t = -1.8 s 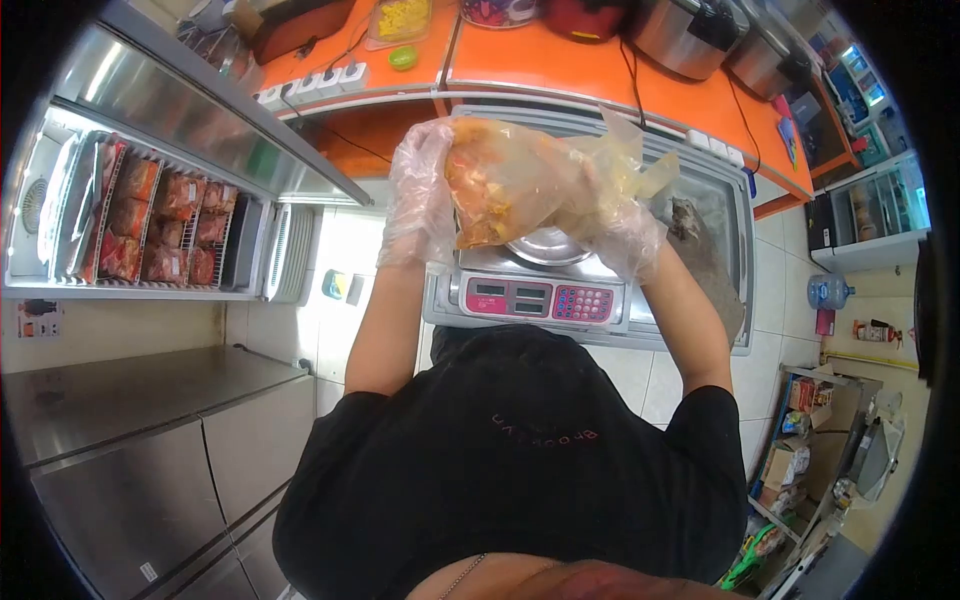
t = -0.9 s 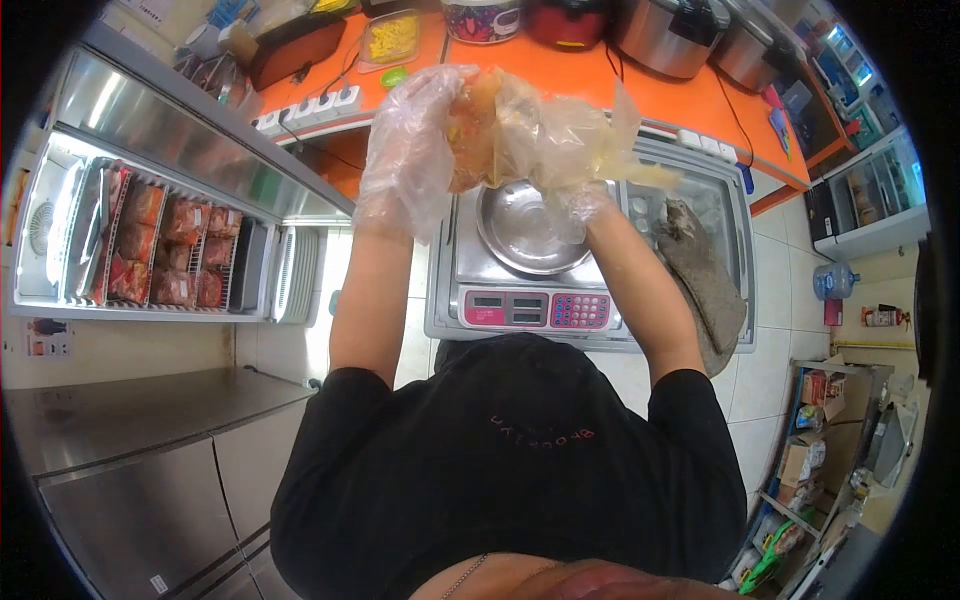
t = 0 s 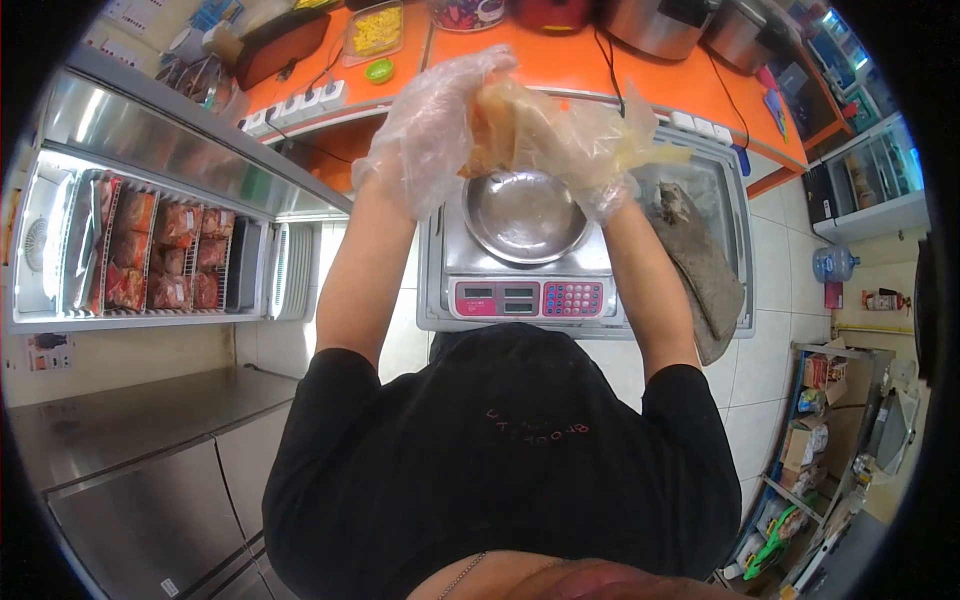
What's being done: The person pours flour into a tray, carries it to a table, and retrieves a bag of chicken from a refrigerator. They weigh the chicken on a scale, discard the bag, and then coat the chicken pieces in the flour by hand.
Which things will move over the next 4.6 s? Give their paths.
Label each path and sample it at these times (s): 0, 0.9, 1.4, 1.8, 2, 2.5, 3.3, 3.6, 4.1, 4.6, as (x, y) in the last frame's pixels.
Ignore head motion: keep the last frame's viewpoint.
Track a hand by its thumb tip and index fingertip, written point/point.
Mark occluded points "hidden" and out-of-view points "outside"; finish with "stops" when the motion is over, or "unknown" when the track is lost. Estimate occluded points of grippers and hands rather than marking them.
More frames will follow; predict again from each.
translucent yellowish plastic bag: (552, 132) (557, 142) (544, 153) (529, 155) (536, 152) (506, 142) (502, 152) (491, 159) (548, 125) (534, 131)
raw chicken pieces: (495, 132) (517, 151) (525, 173) (539, 183) (548, 187) (551, 208) (521, 223) stops
left hand: (479, 66)/(502, 61) (539, 71)/(547, 80) (525, 72)/(527, 77) (505, 47)/(517, 69) (521, 46)/(529, 67) unknown
right hand: (542, 137)/(546, 100) (506, 140)/(504, 119) (524, 123)/(529, 89) (576, 120)/(554, 115) (580, 129)/(547, 141) (546, 180)/(537, 168) (579, 168)/(557, 143) (525, 161)/(517, 137) (597, 143)/(568, 131) (579, 169)/(558, 149)

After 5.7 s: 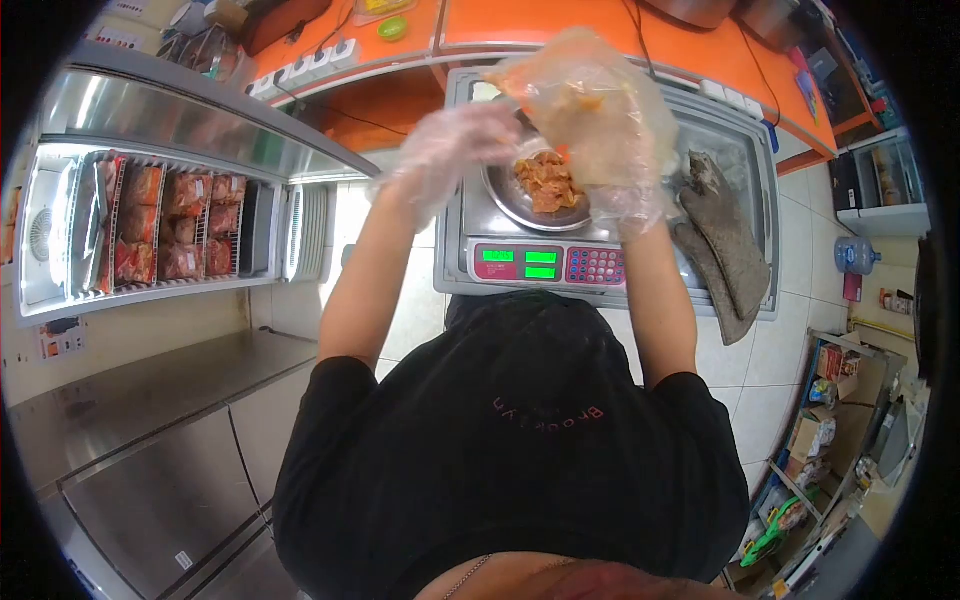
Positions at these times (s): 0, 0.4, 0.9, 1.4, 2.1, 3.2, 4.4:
translucent yellowish plastic bag: (588, 108) (642, 133) (619, 124) (626, 124) (571, 112) (502, 93) (369, 292)
left hand: (499, 121)/(509, 112) (546, 121)/(564, 124) (517, 142)/(519, 142) (539, 126)/(533, 121) (497, 23)/(510, 26) (371, 26)/(404, 5) (327, 334)/(336, 308)
right hand: (592, 114)/(581, 91) (653, 138)/(639, 115) (614, 161)/(615, 132) (623, 162)/(620, 129) (606, 130)/(581, 118) (558, 145)/(562, 124) (375, 303)/(379, 291)

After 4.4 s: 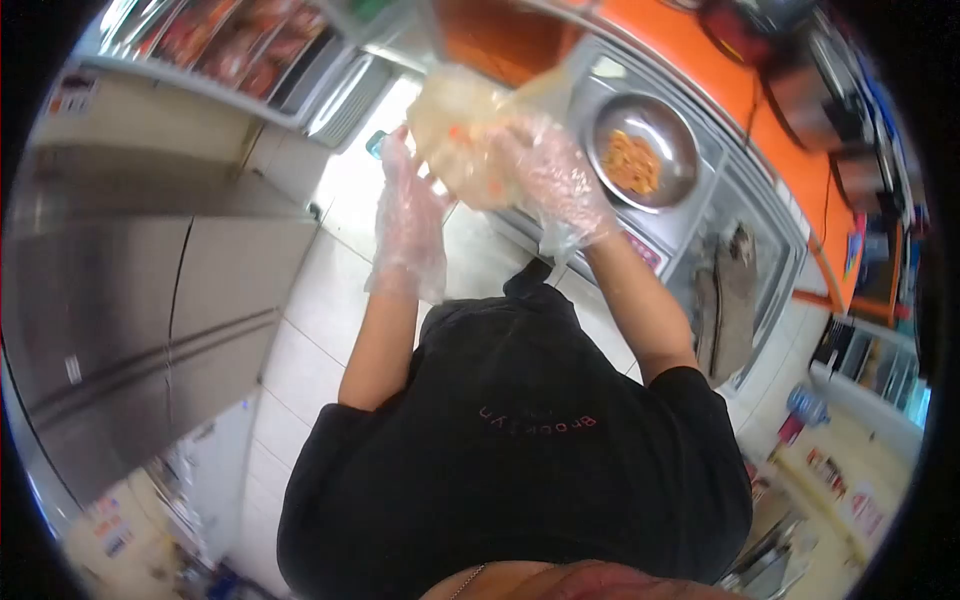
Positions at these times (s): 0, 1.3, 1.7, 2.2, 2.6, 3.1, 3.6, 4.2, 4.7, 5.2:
translucent yellowish plastic bag: (473, 132) (267, 538) (319, 592) outside outside (359, 577) hidden hidden hidden hidden
left hand: (401, 146)/(411, 137) (261, 539)/(268, 537) outside/(321, 595) outside outside outside outside outside (280, 545)/(285, 539) (273, 439)/(266, 411)
right hand: (488, 139)/(485, 137) (265, 541)/(265, 540) (317, 583)/(320, 583) outside outside (352, 573)/(355, 573) (329, 583)/(328, 576) (313, 578)/(312, 559) (349, 546)/(348, 545) (407, 506)/(403, 507)

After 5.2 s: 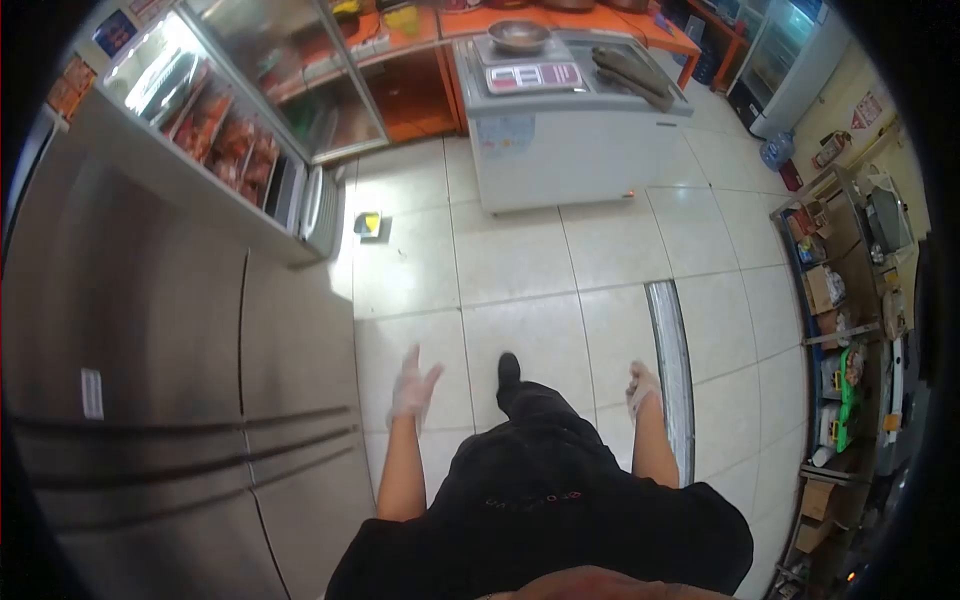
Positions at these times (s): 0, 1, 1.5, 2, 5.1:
raw chicken pieces: hidden (526, 52) (433, 78) (346, 168) outside
stainless steel bowl: (519, 34) outside (403, 4) (310, 122) outside
left hand: (440, 374)/(412, 353) (363, 138)/(357, 148) (395, 49)/(393, 70) (318, 170)/(323, 180) outside
right hand: (636, 358)/(634, 365) (535, 48)/(537, 50) (445, 52)/(443, 57) (372, 69)/(376, 71) (383, 585)/(384, 585)

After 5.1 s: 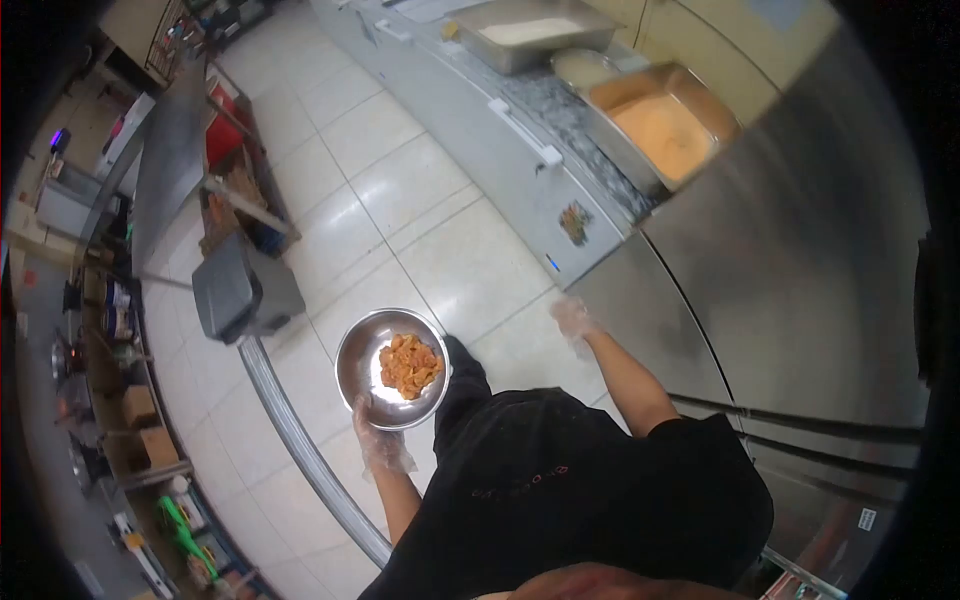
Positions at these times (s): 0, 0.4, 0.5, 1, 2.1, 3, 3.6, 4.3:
raw chicken pieces: (410, 366) (396, 145) (408, 105) (483, 12) (510, 24) (515, 40) stops
stainless steel bowl: (391, 367) (380, 110) (397, 69) outside outside outside outside outside
left hand: (370, 397)/(373, 386) (340, 121)/(349, 126) (359, 77)/(365, 84) outside outside outside outside outside
right hand: (558, 321)/(555, 313) (558, 277)/(558, 274) (544, 227)/(545, 227) (512, 7)/(519, 10) outside outside outside/(521, 3) (483, 3)/(487, 8)

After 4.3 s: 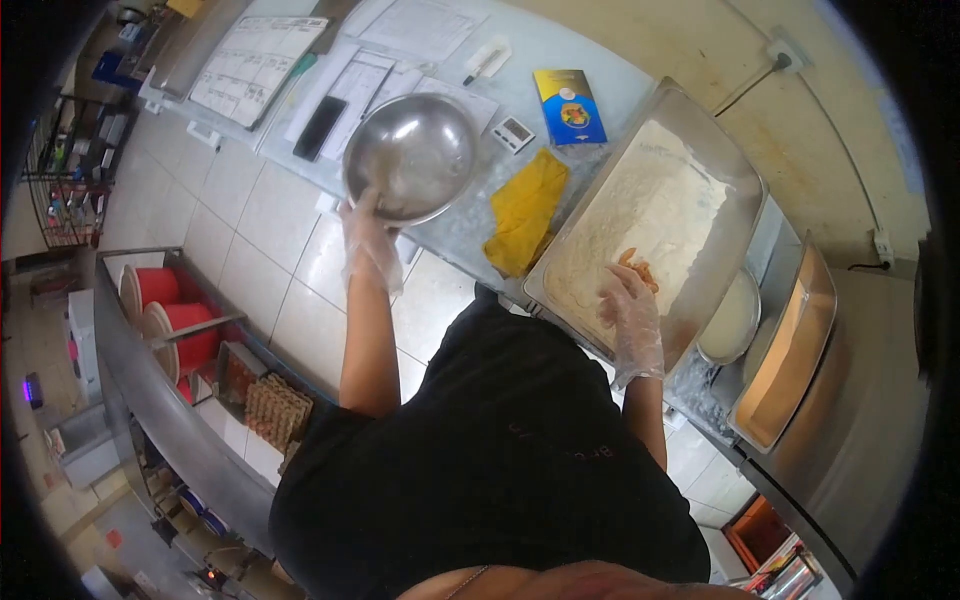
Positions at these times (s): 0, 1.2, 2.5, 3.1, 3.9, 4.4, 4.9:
raw chicken pieces: (636, 271) (636, 271) (636, 271) (630, 293) (624, 289) (610, 290) (625, 281)
stainless steel bowl: (411, 157) (402, 182) (583, 90) stops
blue and yellow box: (569, 106) (496, 60) stops
left hand: (374, 189)/(366, 184) (365, 201)/(357, 195) (634, 217)/(644, 209) (642, 206)/(649, 196) (610, 285)/(612, 275) (589, 283)/(585, 276) (625, 283)/(636, 261)
right hand: (610, 282)/(607, 271) (482, 70)/(510, 61) (672, 271)/(676, 254) (654, 273)/(651, 247) (632, 311)/(637, 296) (616, 325)/(618, 302) (628, 296)/(634, 263)

